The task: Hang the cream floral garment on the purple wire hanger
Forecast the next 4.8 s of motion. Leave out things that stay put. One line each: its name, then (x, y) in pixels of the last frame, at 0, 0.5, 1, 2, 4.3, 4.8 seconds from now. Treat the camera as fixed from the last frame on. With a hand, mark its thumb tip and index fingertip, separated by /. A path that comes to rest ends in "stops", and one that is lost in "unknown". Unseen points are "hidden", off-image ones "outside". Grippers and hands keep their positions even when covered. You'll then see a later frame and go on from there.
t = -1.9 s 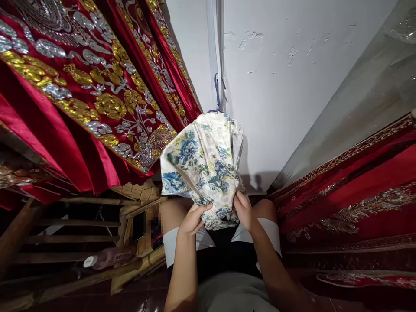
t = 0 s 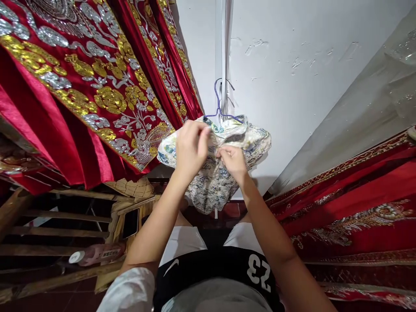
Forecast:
cream floral garment: (214, 166) (224, 168) (227, 183) (220, 189) (228, 160) (162, 216)
purple wire hanger: (219, 115) (219, 115) (219, 115) (219, 115) (212, 102) (158, 167)
left hand: (204, 129)/(206, 133) (181, 176)/(182, 168) (202, 182)/(204, 186) (193, 201)/(192, 208) (193, 119)/(192, 116) (176, 116)/(187, 129)
right hand: (219, 151)/(219, 160) (227, 187)/(228, 196) (227, 198)/(229, 209) (232, 155)/(228, 145) (285, 112)/(282, 107) (214, 185)/(208, 148)

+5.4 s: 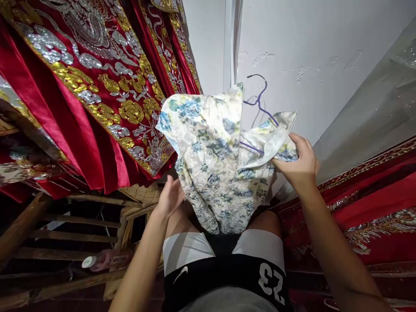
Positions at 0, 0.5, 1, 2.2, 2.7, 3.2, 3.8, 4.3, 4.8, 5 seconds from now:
cream floral garment: (220, 160) (221, 179) (214, 176) (231, 170) (233, 166) (229, 170) (230, 171) (230, 168) (237, 169) (242, 171)
purple wire hanger: (255, 120) (232, 133) stops
left hand: (177, 169)/(196, 175) (216, 212)/(211, 198) (222, 219)/(221, 203) (230, 205)/(223, 195) (232, 208)/(233, 201) (237, 208)/(239, 205) (232, 205)/(236, 206) (220, 137)/(222, 140) (192, 173)/(193, 165) (204, 180)/(205, 177)
right hand: (271, 155)/(286, 133) (251, 182)/(256, 166) (236, 194)/(238, 206) (232, 200)/(234, 213) (236, 202)/(239, 212) (242, 185)/(243, 196) (236, 142)/(235, 151) (235, 154)/(237, 161) (238, 185)/(239, 193) (253, 190)/(253, 198)

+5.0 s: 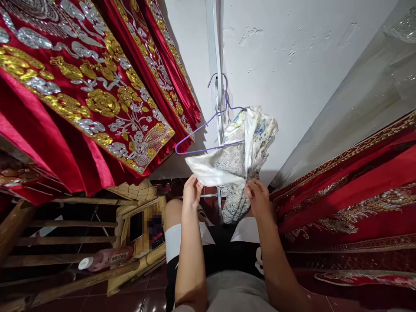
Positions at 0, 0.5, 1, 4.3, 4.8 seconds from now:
cream floral garment: (235, 163) (230, 198) (225, 219) hidden hidden
left hand: (197, 175)/(198, 171) (222, 182)/(223, 188) (223, 195)/(227, 197) unknown
right hand: (247, 181)/(247, 189) (241, 187)/(243, 197) (221, 225)/(222, 218) (264, 232)/(241, 223) (247, 205)/(238, 207)

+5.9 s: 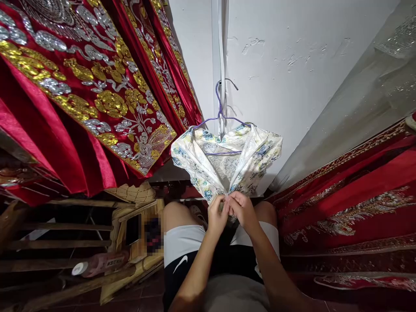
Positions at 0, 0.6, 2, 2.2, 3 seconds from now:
cream floral garment: (226, 166) (225, 168) (234, 190) (234, 213) (223, 191)
left hand: (228, 204)/(230, 203) (231, 190)/(233, 189) (214, 183)/(217, 192) (250, 201)/(252, 205) (199, 197)/(188, 196)
right hand: (225, 196)/(228, 203) (228, 133)/(230, 140) (236, 188)/(234, 196) (247, 186)/(226, 189) (239, 156)/(231, 139)

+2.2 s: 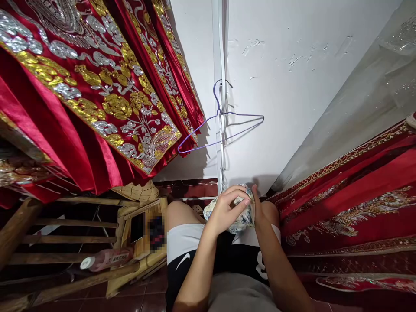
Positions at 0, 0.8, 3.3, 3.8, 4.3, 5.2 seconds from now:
cream floral garment: (235, 212) (224, 191) (245, 153) (175, 217) (215, 167) (218, 171)
purple wire hanger: (220, 124) (220, 124) (213, 108) (171, 171) (240, 120) (227, 124)
left hand: (251, 201)/(253, 205) (201, 196)/(191, 195) (201, 133)/(196, 139) (188, 128)/(195, 154) (186, 156)/(203, 155) (224, 199)/(221, 190)
right hand: (249, 186)/(228, 189) (240, 156)/(233, 139) (282, 113)/(270, 100) (229, 193)/(217, 158) (259, 157)/(267, 143) (230, 194)/(230, 206)

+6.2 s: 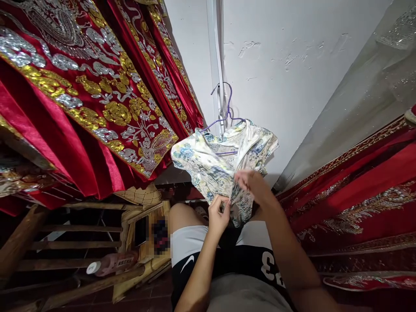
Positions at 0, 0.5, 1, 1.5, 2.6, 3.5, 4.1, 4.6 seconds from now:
cream floral garment: (224, 169) (225, 172) (224, 167) (226, 169) (233, 212) (220, 181) stops
purple wire hanger: (227, 127) (227, 127) (227, 127) (227, 127) (227, 127) (230, 135) (233, 136) (232, 138)
left hand: (229, 202)/(230, 206) (219, 168)/(220, 157) (203, 133)/(203, 137) (185, 182)/(186, 180) (232, 208)/(234, 207) (183, 166)/(181, 174) (186, 164)/(180, 165) (192, 144)/(199, 133)
right hand: (233, 171)/(235, 181) (226, 137)/(227, 147) (223, 158)/(225, 166) (232, 187)/(234, 196) (233, 200)/(239, 201) (248, 164)/(248, 164) (246, 166)/(247, 167) (245, 167)/(246, 170)

